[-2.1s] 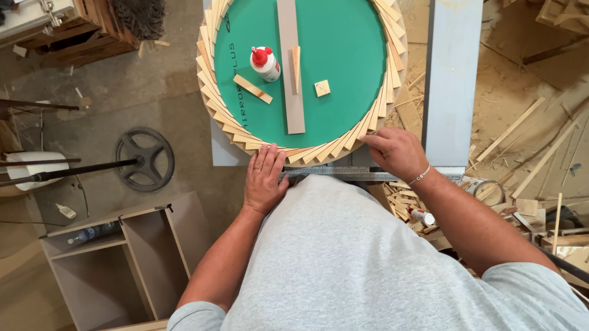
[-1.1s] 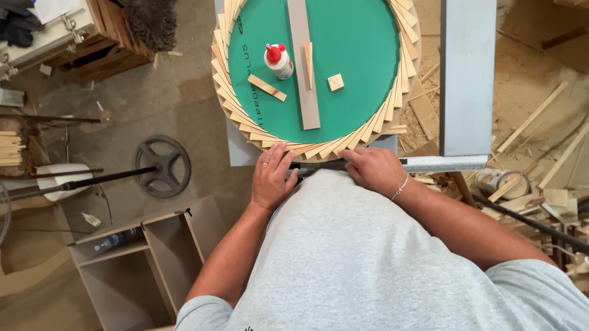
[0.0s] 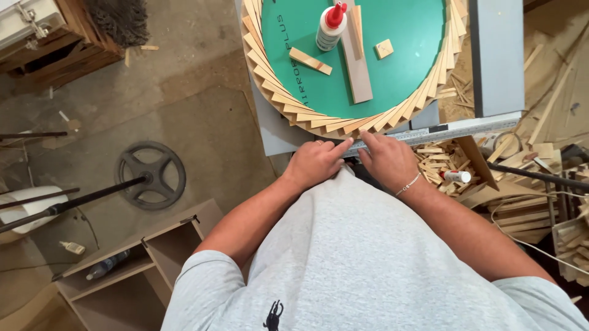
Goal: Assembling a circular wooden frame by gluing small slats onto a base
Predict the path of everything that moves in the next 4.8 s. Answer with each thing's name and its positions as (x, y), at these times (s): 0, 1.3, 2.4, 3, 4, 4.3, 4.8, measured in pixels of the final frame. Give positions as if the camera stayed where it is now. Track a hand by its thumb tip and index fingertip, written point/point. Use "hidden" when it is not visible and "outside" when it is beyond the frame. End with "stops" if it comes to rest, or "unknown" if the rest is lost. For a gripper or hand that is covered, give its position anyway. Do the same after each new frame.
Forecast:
ring of wooden slats: (353, 28) (347, 30) (341, 31) (348, 28) (366, 21) (369, 21) (373, 18)
left hand: (341, 161)/(351, 140) (298, 166)/(296, 144) (296, 163)/(293, 143) (297, 164)/(293, 145) (329, 127)/(310, 87) (304, 63)/(267, 33) (304, 66)/(268, 36)
right hand: (360, 152)/(363, 138) (313, 135)/(301, 125) (278, 96)/(263, 83) (276, 78)/(264, 60) (393, 116)/(410, 90) (423, 39)/(457, 6) (421, 39)/(459, 4)

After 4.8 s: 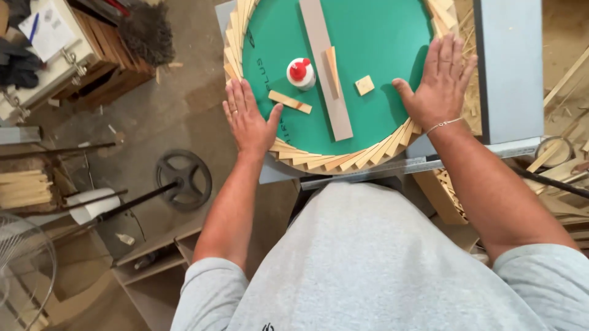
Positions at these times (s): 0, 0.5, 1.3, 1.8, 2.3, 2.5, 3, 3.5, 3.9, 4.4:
left hand: (281, 108)/(243, 84) (254, 67)/(225, 42) (242, 16)/(236, 38) (240, 14)/(236, 37) (240, 10)/(238, 37) (241, 10)/(238, 38) (241, 71)/(221, 67) (248, 93)/(231, 84) (250, 101)/(234, 102) (236, 101)/(232, 102)
right hand: (394, 82)/(437, 42) (403, 45)/outside outside outside outside outside outside (430, 17)/(449, 10) (438, 43)/(457, 44) (439, 47)/(451, 54)

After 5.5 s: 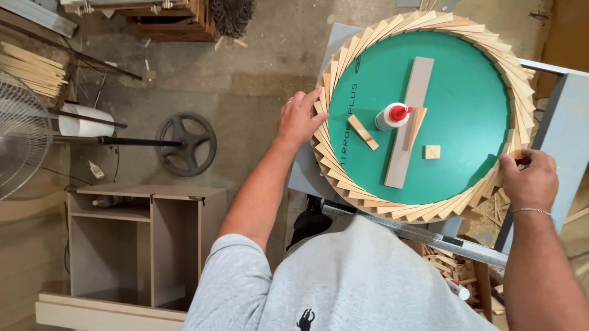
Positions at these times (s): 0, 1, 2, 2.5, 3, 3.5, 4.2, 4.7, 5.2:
left hand: (326, 116)/(319, 88) (337, 167)/(326, 134) (354, 220)/(366, 197) (339, 196)/(339, 166) (338, 188)/(332, 158) (331, 133)/(318, 106) stops
right hand: (505, 155)/(515, 159) (473, 184)/(504, 171) (379, 232)/(406, 206) (411, 218)/(446, 198) (430, 214)/(452, 199) (482, 170)/(499, 177) (486, 169)/(499, 182) (493, 179)/(500, 168) (488, 176)/(492, 164)

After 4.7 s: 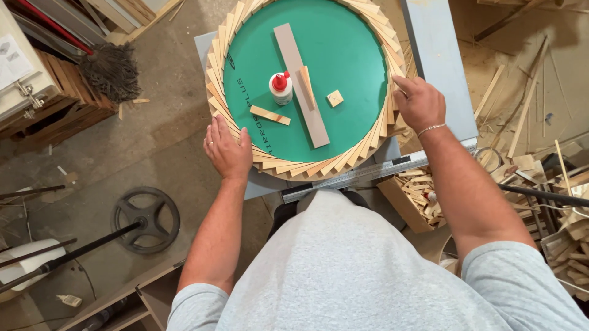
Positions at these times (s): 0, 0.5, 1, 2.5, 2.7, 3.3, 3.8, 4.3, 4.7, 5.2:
ring of wooden slats: (306, 83) (309, 80) (315, 76) (311, 78) (313, 78) (313, 76) (315, 77) (316, 73) (315, 76) (308, 77)
left hand: (246, 132)/(220, 116) (245, 130)/(220, 116) (241, 104)/(210, 84) (242, 75)/(209, 55) (253, 96)/(216, 78) (287, 133)/(243, 120) (304, 147)/(261, 136) (326, 160)/(285, 144) (344, 172)/(315, 147) (323, 179)/(299, 153)
right hand: (395, 93)/(394, 81) (391, 92)/(389, 82) (361, 95)/(391, 63) (359, 58)/(381, 21) (360, 60)/(384, 21) (364, 62)/(389, 22) (367, 63)/(389, 23) (361, 99)/(378, 60) (341, 128)/(355, 87) (341, 128)/(352, 90)

